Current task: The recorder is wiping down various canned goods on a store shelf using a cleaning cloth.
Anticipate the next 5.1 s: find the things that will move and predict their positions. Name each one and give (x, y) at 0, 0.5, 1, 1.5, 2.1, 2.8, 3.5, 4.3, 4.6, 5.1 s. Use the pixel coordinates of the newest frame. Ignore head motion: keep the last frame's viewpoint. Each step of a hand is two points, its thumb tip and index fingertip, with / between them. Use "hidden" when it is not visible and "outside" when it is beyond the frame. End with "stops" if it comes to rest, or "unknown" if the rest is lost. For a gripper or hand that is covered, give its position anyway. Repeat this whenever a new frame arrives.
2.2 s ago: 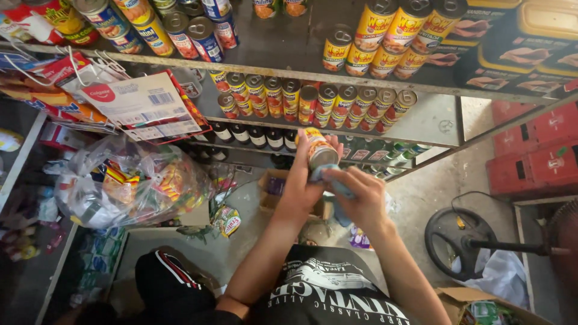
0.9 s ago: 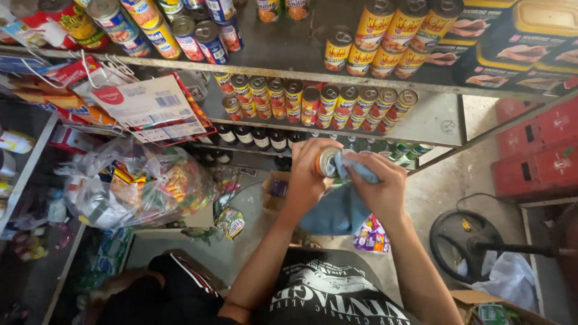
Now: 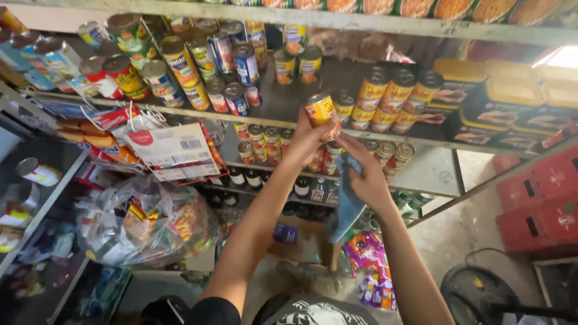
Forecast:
yellow-labelled food can: (322, 116) (322, 86) (343, 77) (344, 86) stops
blue cleaning cloth: (348, 199) (336, 189) (336, 182) (341, 180) (346, 180) (351, 179) (347, 197) (288, 190) (249, 183) (226, 160)
left hand: (333, 117)/(321, 103) (329, 82)/(316, 65) (351, 87)/(339, 50) (350, 98)/(345, 61) (348, 107)/(343, 86) (345, 132)/(331, 113) (343, 150)/(337, 139) (257, 138)/(247, 122) (208, 120)/(194, 96) (213, 104)/(197, 77)
right hand: (355, 174)/(338, 139) (344, 152)/(339, 118) (344, 149)/(343, 117) (350, 148)/(347, 118) (355, 145)/(365, 112) (362, 134)/(362, 121) (351, 165)/(350, 156) (298, 143)/(291, 137) (248, 130)/(243, 122) (218, 117)/(229, 98)

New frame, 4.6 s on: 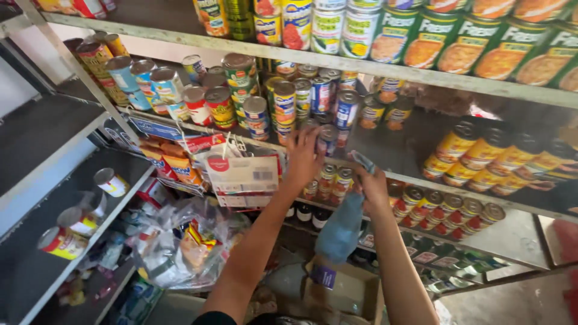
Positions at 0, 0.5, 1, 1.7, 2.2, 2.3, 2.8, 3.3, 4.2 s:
blue cleaning cloth: (344, 221) (319, 190) (318, 197) (325, 193) (366, 248) (391, 260) (497, 305) (492, 318) (465, 314)
blue-labelled food can: (327, 140) (328, 129) (332, 131) (340, 142) (373, 196) (386, 204) (439, 243) (441, 250) (422, 257)
left hand: (320, 150)/(318, 126) (325, 135)/(320, 107) (332, 137)/(325, 111) (344, 149)/(335, 119) (378, 184)/(388, 180) (388, 192)/(398, 188) (447, 225)/(474, 241) (451, 228)/(481, 245) (428, 235)/(447, 236)
right hand: (356, 168)/(350, 158) (321, 146)/(337, 130) (328, 143)/(341, 130) (332, 155)/(352, 141) (381, 201)/(393, 196) (413, 213)/(424, 212) (499, 287)/(501, 278) (490, 290)/(495, 279) (476, 256)/(480, 248)

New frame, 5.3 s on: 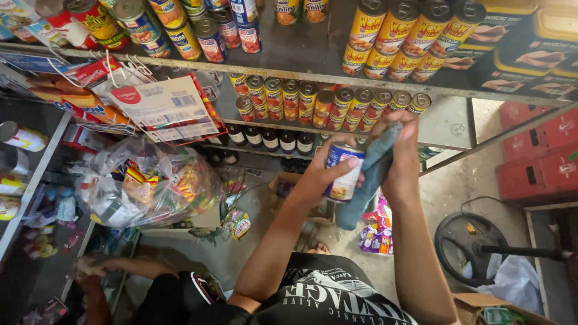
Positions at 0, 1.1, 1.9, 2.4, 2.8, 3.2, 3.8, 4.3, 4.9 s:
blue cleaning cloth: (370, 176) (399, 175) (362, 129) (372, 182) (335, 165) (352, 179) (371, 200) (361, 194) (372, 200)
blue-labelled food can: (342, 172) (330, 154) (360, 171) (330, 156) (340, 162) (350, 168) (369, 179) (354, 178) (370, 179)
left hand: (358, 165)/(357, 146) (321, 130)/(337, 133) (356, 148)/(362, 138) (310, 135)/(328, 138) (330, 156)/(353, 153) (340, 161)/(354, 157) (377, 182)/(369, 162) (356, 166)/(351, 154) (358, 177)/(366, 158)
right hand: (407, 128)/(390, 120) (430, 144)/(429, 139) (380, 150)/(385, 125) (408, 163)/(396, 179) (337, 187)/(326, 178) (364, 158)/(384, 136) (396, 163)/(371, 160) (389, 163)/(367, 162) (400, 161)/(374, 162)

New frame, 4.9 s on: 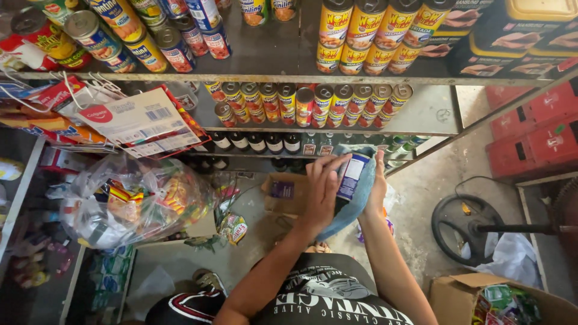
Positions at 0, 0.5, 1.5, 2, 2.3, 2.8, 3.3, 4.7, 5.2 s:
blue cleaning cloth: (358, 197) (356, 188) (354, 175) (364, 180) (326, 185) (320, 197) (363, 176) (337, 189) (311, 168)
blue-labelled food can: (352, 176) (344, 174) (325, 177) (329, 174) (325, 174) (320, 173) (316, 172) (316, 178) (309, 175)
left hand: (338, 176)/(345, 156) (336, 173)/(339, 159) (326, 166)/(330, 161) (343, 185)/(337, 160) (321, 173)/(313, 136) (320, 176)/(305, 134) (299, 160)/(313, 150) (318, 165)/(315, 155) (316, 185)/(302, 157)
right hand: (382, 155)/(356, 159) (390, 160)/(368, 152) (375, 171)/(357, 157) (410, 170)/(378, 155) (322, 204)/(317, 187) (334, 212)/(322, 198) (382, 202)/(350, 176) (353, 165)/(337, 159) (324, 191)/(317, 167)

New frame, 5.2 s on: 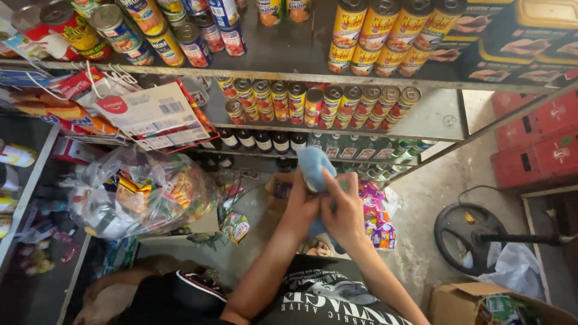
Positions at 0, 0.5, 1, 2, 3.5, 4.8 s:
blue cleaning cloth: (316, 172) (314, 187) (321, 198) (328, 203) (353, 197) (295, 195)
blue-labelled food can: (313, 179) (304, 171) (308, 169) (314, 167) (308, 165) (301, 166)
left hand: (320, 188)/(307, 160) (287, 170)/(308, 169) (288, 170)/(312, 164) (328, 192)/(311, 157) (329, 182)/(308, 143) (282, 149)/(301, 136)
right hand: (329, 195)/(322, 170) (334, 203)/(316, 177) (338, 206)/(318, 187) (351, 211)/(328, 187) (373, 183)/(357, 153) (318, 200)/(305, 182)

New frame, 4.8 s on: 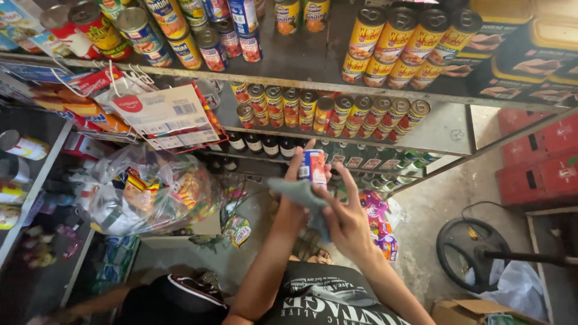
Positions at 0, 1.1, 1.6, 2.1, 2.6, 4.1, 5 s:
blue cleaning cloth: (307, 200) (333, 187) (341, 189) (338, 193) (336, 182) (343, 191) (334, 184)
blue-labelled food can: (312, 171) (326, 187) (330, 192) (330, 193) (328, 185) (337, 179) (322, 169)
left hand: (295, 153)/(315, 141) (315, 162)/(351, 161) (335, 198)/(338, 163) (336, 205)/(329, 159) (324, 174)/(332, 153) (325, 158)/(343, 158) (305, 159)/(317, 159)
right hand: (330, 206)/(318, 187) (353, 185)/(345, 168) (357, 180)/(352, 162) (354, 184)/(349, 168) (344, 194)/(341, 178) (358, 167)/(355, 153) (346, 187)/(341, 174)

